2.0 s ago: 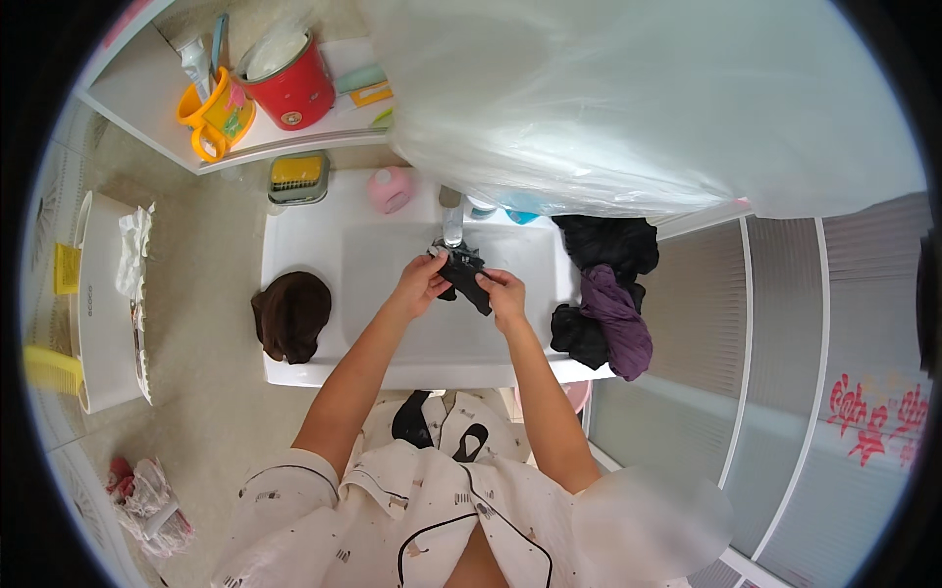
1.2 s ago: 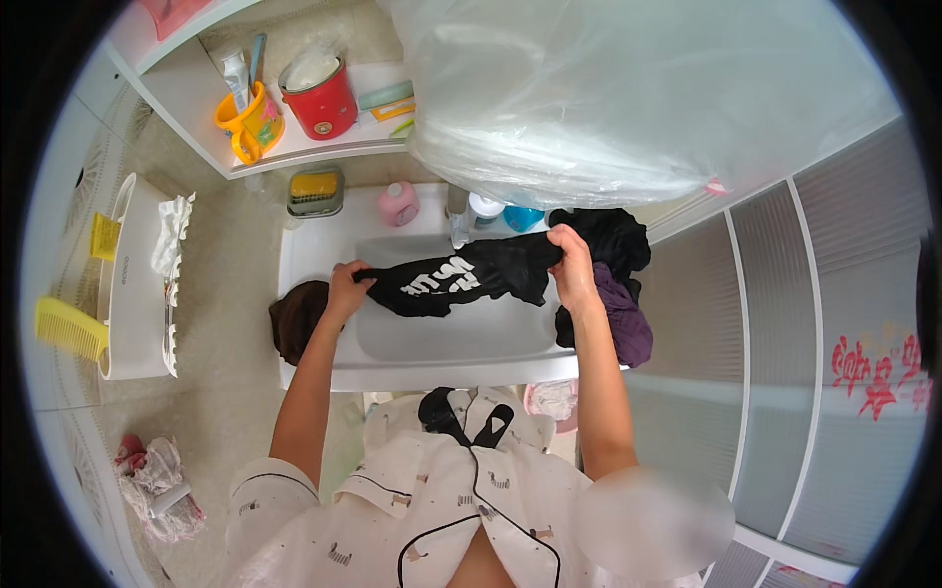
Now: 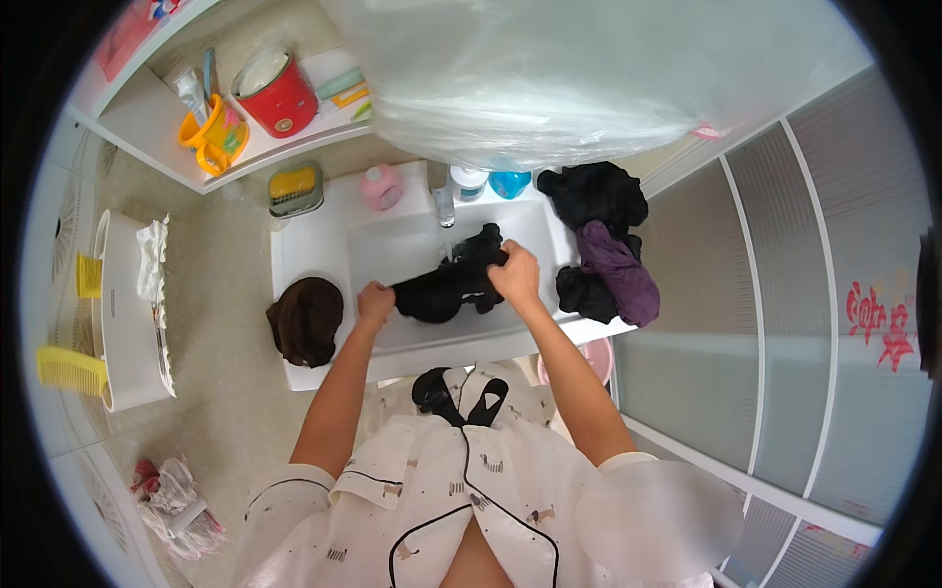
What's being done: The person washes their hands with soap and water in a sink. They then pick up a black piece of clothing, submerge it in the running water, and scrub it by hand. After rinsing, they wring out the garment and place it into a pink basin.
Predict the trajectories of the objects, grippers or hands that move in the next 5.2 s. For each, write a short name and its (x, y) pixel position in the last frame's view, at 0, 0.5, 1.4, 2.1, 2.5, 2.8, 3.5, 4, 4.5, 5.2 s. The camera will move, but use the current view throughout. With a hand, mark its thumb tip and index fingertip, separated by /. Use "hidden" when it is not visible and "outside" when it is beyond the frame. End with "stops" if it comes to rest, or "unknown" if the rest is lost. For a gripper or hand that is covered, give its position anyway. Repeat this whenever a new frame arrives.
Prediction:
black T-shirt with white lettering: (453, 282) (466, 233) (459, 265) (450, 257) (444, 240) (447, 264) (456, 263) (447, 257) (461, 192) (443, 290)
left hand: (390, 291)/(388, 295) (347, 209)/(341, 181) (446, 274)/(440, 251) (386, 239)/(390, 235) (384, 184)/(390, 178) (392, 256)/(384, 248) (437, 269)/(433, 250) (375, 252)/(376, 246) (296, 119)/(282, 103) (424, 263)/(413, 260)
right hand: (499, 270)/(501, 259) (559, 216)/(545, 184) (463, 272)/(466, 247) (477, 261)/(475, 234) (503, 203)/(484, 192) (487, 283)/(493, 251) (451, 262)/(455, 239) (482, 274)/(481, 256) (601, 94)/(619, 87) (465, 260)/(495, 246)

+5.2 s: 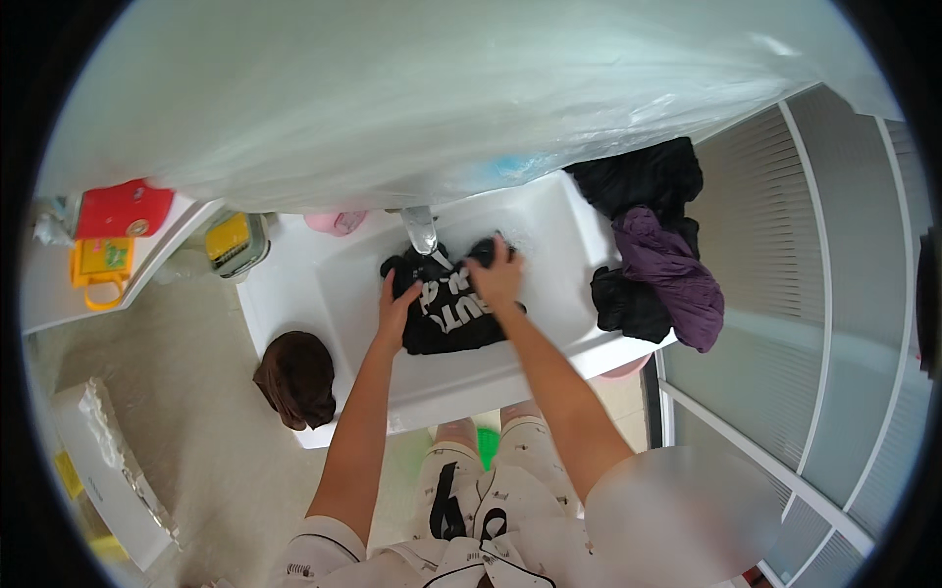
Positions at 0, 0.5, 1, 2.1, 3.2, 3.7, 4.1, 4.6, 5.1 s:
black T-shirt with white lettering: (446, 304) (440, 305) (433, 301) (441, 304) (436, 298) (436, 283) (455, 303) (424, 290) (434, 293)
left hand: (415, 279)/(405, 272) (395, 281)/(417, 272) (403, 277)/(385, 263) (437, 280)/(421, 259) (410, 274)/(402, 262) (430, 282)/(412, 264) (433, 307)/(409, 291) (403, 238)/(425, 241) (408, 285)/(393, 273)
right hand: (466, 261)/(502, 235) (425, 290)/(432, 263) (467, 272)/(482, 230) (441, 274)/(449, 243) (462, 268)/(474, 258) (443, 252)/(452, 241) (452, 174)/(449, 175) (406, 294)/(419, 275) (467, 266)/(478, 249)

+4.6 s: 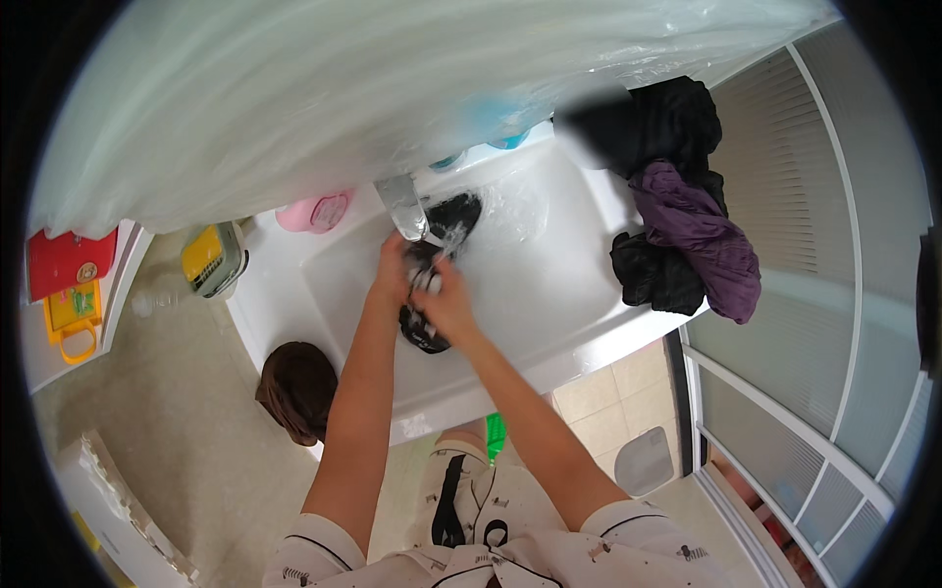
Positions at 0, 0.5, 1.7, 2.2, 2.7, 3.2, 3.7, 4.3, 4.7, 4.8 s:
black T-shirt with white lettering: (433, 276) (444, 279) (414, 281) (453, 280) (432, 297) (455, 286) (457, 250) (453, 281) (408, 301) (443, 290)
left hand: (403, 222)/(428, 222) (413, 273)/(397, 261) (388, 265)/(408, 258) (401, 258)/(382, 248) (394, 266)/(416, 262) (435, 267)/(423, 249) (413, 266)/(431, 267) (417, 278)/(412, 276) (366, 258)/(388, 250) (375, 272)/(397, 263)
right hand: (412, 284)/(425, 261) (477, 246)/(488, 226) (390, 305)/(407, 311) (465, 231)/(492, 212) (420, 259)/(435, 254) (464, 247)/(466, 217) (434, 277)/(456, 254) (503, 241)/(524, 231) (373, 311)/(389, 294) (382, 295)/(398, 287)

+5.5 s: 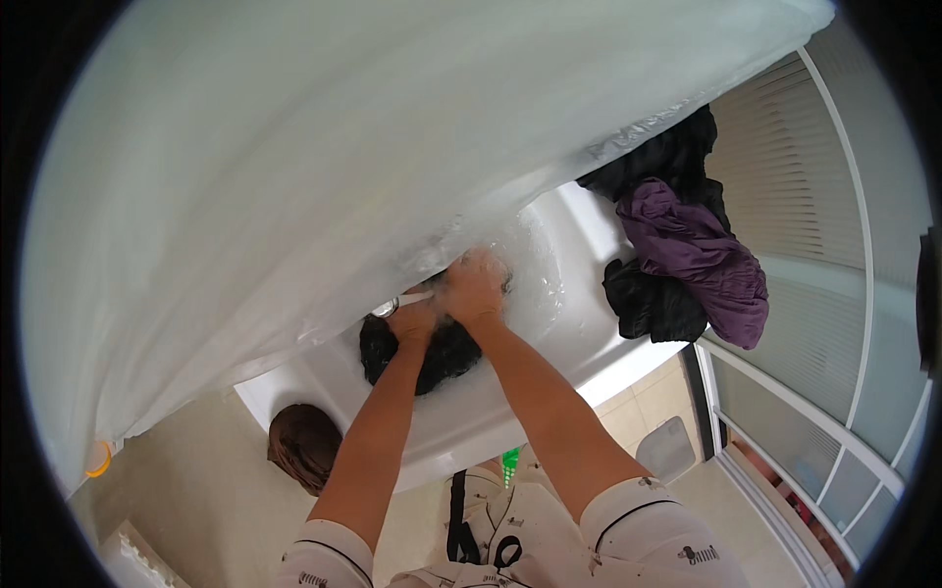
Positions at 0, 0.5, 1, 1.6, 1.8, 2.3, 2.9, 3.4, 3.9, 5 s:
black T-shirt with white lettering: (434, 335) (427, 318) (439, 302) (442, 299) (449, 307) (466, 311) (464, 326) (450, 340) (397, 371) (412, 322)
left hand: (440, 286)/(414, 267) (373, 351)/(355, 333) (419, 300)/(382, 289) (409, 376)/(407, 375) (434, 338)/(420, 333) (416, 349)/(411, 331) (438, 363)/(421, 371) (364, 377)/(369, 369) (306, 374)/(309, 365) (337, 328)/(337, 310)
right hand: (442, 284)/(448, 248) (495, 335)/(489, 297) (437, 292)/(439, 250) (500, 351)/(495, 347) (497, 372)/(501, 370) (535, 335)/(541, 327) (548, 350)/(549, 332) (555, 302)/(543, 302) (499, 335)/(481, 326) (485, 304)/(460, 255)

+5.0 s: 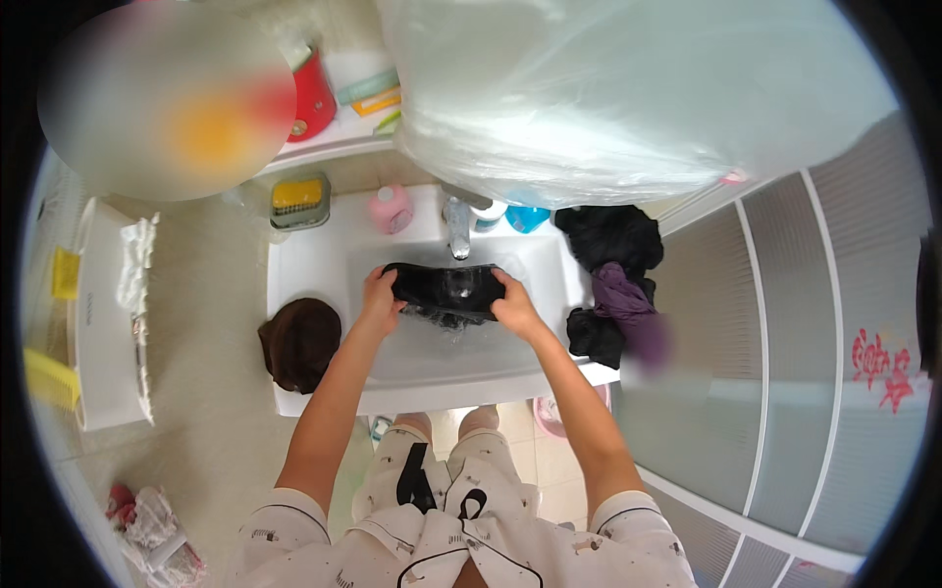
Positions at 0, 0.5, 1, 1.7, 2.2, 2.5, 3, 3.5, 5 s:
black T-shirt with white lettering: (446, 291) (493, 260) (460, 301) (455, 307) (489, 269) (469, 288) (455, 304) (457, 299) (445, 301)
left hand: (396, 267)/(399, 258) (348, 190)/(364, 190) (442, 321)/(445, 290) (401, 322)/(405, 293) (313, 210)/(322, 154) (390, 296)/(403, 257) (453, 320)/(449, 296) (409, 319)/(415, 289) (426, 324)/(430, 298)
right hand: (498, 301)/(494, 269) (656, 214)/(623, 199) (473, 324)/(482, 287) (490, 327)/(491, 294) (654, 238)/(635, 212) (531, 309)/(539, 272) (467, 319)/(469, 292) (490, 322)/(488, 289) (464, 319)/(467, 298)

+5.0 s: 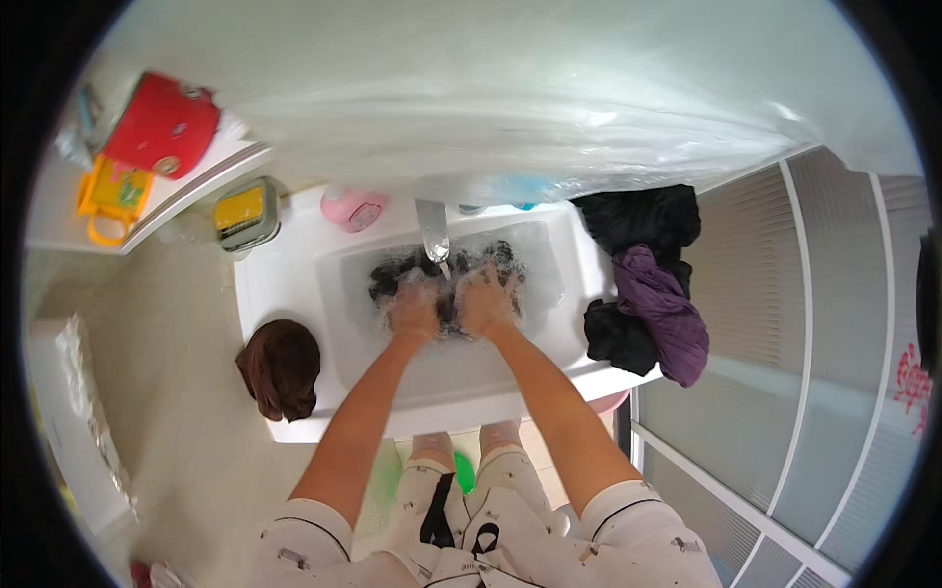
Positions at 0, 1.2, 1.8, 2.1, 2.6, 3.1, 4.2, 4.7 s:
black T-shirt with white lettering: (446, 288) (457, 302) (460, 290) (437, 295) (442, 296) (414, 318) (419, 307) (393, 303)
left hand: (427, 315)/(430, 284) (430, 325)/(437, 288) (441, 315)/(447, 279) (397, 325)/(413, 289) (372, 302)/(376, 265) (323, 317)/(328, 278) (400, 303)/(407, 304) (363, 268)/(389, 267)
right hand: (468, 309)/(471, 283) (483, 320)/(484, 281) (485, 302)/(481, 275) (497, 287)/(470, 236) (523, 283)/(511, 239) (536, 324)/(539, 303) (443, 302)/(455, 302) (368, 325)/(383, 309)

